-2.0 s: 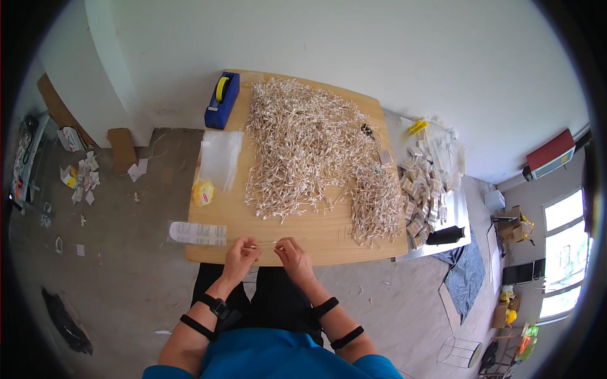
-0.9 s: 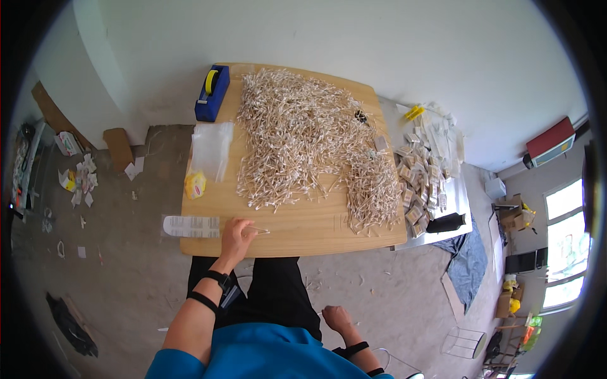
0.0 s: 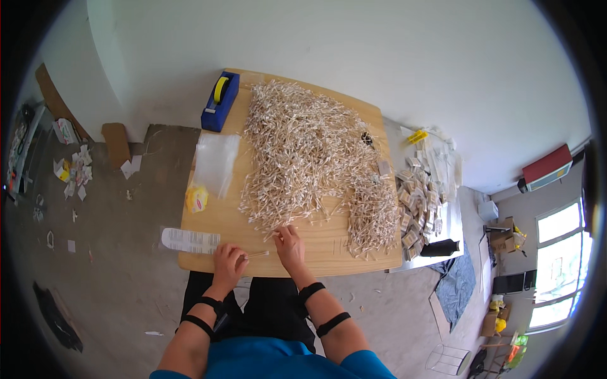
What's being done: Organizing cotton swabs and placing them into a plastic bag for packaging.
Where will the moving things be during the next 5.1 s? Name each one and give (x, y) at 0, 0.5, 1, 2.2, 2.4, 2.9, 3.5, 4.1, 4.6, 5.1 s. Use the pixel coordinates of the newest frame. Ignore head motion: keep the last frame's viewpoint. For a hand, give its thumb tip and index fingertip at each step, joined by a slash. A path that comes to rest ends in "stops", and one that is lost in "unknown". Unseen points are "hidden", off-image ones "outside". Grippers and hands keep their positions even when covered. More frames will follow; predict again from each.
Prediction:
single wooden cotton swab: hidden hidden hidden hidden hidden hidden (264, 263) (261, 280) (266, 284) (272, 287)
left hand: (247, 262)/(244, 257) (248, 262)/(245, 257) (248, 261)/(245, 256) (248, 261)/(244, 256) (247, 262)/(244, 257) (249, 262)/(246, 257) (251, 269)/(246, 259) (254, 272)/(259, 271) (259, 279)/(261, 279) (258, 284)/(255, 277)
right hand: (278, 235)/(278, 230) (281, 220)/(280, 215) (290, 238)/(293, 234) (272, 249)/(274, 246) (270, 240)/(271, 238) (263, 241)/(266, 239) (267, 268)/(271, 267) (263, 282)/(265, 279) (266, 285)/(266, 279) (272, 288)/(274, 283)

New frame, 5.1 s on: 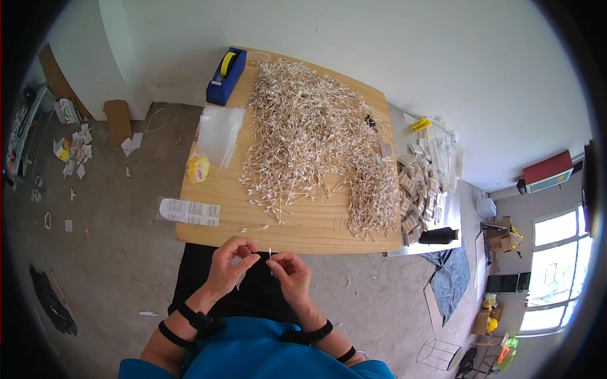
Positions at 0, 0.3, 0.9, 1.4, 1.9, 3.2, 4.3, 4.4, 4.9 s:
single wooden cotton swab: (270, 261) (265, 260) (268, 262) (264, 260) (269, 260) (363, 226) hidden hidden hidden
left hand: (256, 256)/(253, 249) (265, 260)/(263, 250) (262, 258)/(264, 254) (258, 258)/(262, 255) (256, 254)/(258, 258) (227, 274)/(222, 273) (246, 244)/(246, 240) (246, 245)/(246, 241) (247, 250)/(245, 240)
right hand: (270, 262)/(272, 257) (266, 263)/(269, 258) (268, 264)/(270, 260) (264, 267)/(269, 261) (271, 262)/(272, 259) (367, 222)/(367, 220) (275, 229)/(280, 227) (271, 231)/(275, 229) (268, 239)/(272, 234)

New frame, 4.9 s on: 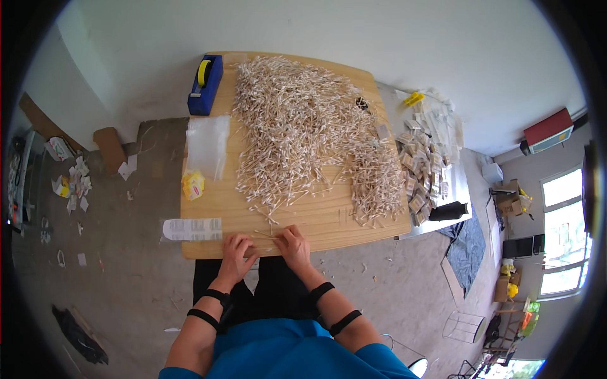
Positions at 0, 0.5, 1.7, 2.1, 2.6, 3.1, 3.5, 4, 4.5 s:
left hand: (257, 256)/(252, 247) (261, 254)/(258, 231) (260, 259)/(259, 238) (262, 258)/(257, 231) (262, 258)/(255, 236) stops
right hand: (275, 241)/(279, 236) (272, 224)/(277, 223) (275, 221)/(276, 216) (293, 217)/(294, 215) (274, 216)/(280, 215) (287, 226)/(286, 223) (270, 223)/(274, 216) (293, 210)/(293, 205) (289, 224)/(291, 221)

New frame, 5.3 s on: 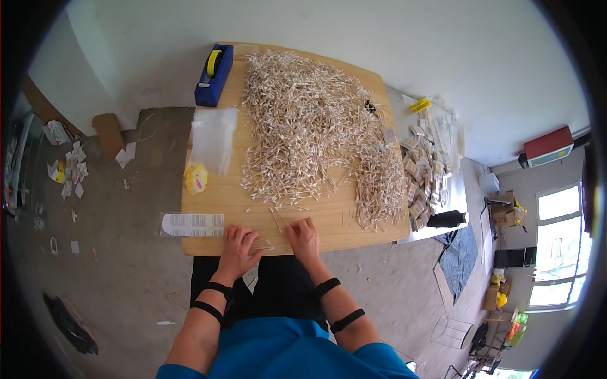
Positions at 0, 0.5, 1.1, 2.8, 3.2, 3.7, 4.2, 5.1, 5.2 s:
right hand: (287, 228)/(292, 225) (275, 227)/(277, 225) (284, 222)/(286, 218) (297, 228)/(299, 220) (275, 226)/(277, 224) (300, 205)/(304, 206) (299, 221)/(302, 215) (289, 225)/(290, 220) (289, 225)/(289, 221)

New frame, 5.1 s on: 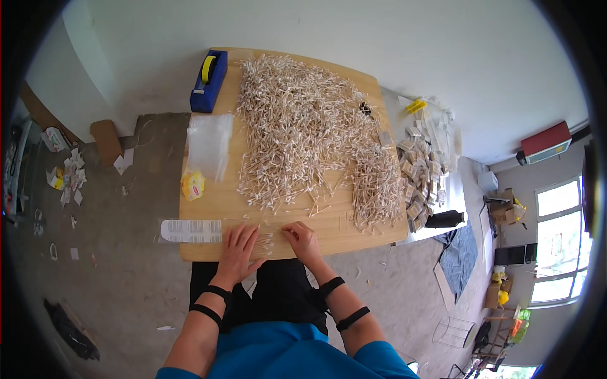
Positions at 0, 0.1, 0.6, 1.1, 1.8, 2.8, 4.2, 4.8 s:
left hand: (262, 261)/(256, 230) (262, 261)/(256, 230) (262, 261)/(255, 230) (262, 262)/(259, 233) (263, 262)/(257, 234) (255, 261)/(249, 229) (263, 255)/(258, 224) (250, 244)/(250, 218)
right hand: (286, 230)/(286, 225) (286, 230)/(286, 225) (280, 230)/(282, 228) (265, 228)/(265, 224) (252, 220)/(255, 217) (267, 250)/(265, 234) (280, 241)/(280, 227) (276, 254)/(273, 249)

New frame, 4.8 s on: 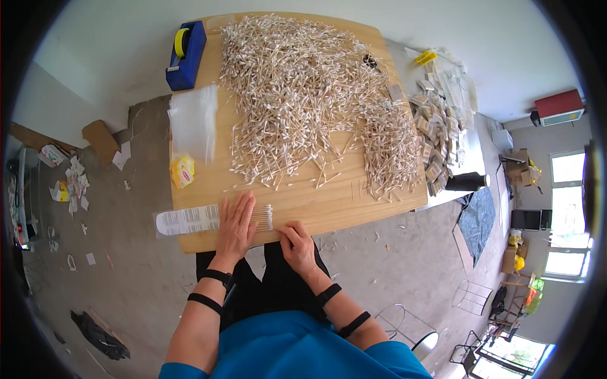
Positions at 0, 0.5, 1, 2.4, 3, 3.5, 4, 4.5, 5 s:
small row of wooden cotton swabs: (260, 218) (261, 218) (260, 219) (260, 219) (259, 218) (260, 219) (230, 220) (208, 218) (208, 218)
right hand: (285, 233)/(281, 228) (281, 234)/(278, 226) (281, 232)/(276, 224) (279, 227)/(275, 213) (280, 223)/(281, 207) (278, 211)/(276, 197) (242, 212)/(236, 201) (235, 221)/(230, 203) (220, 223)/(218, 195)

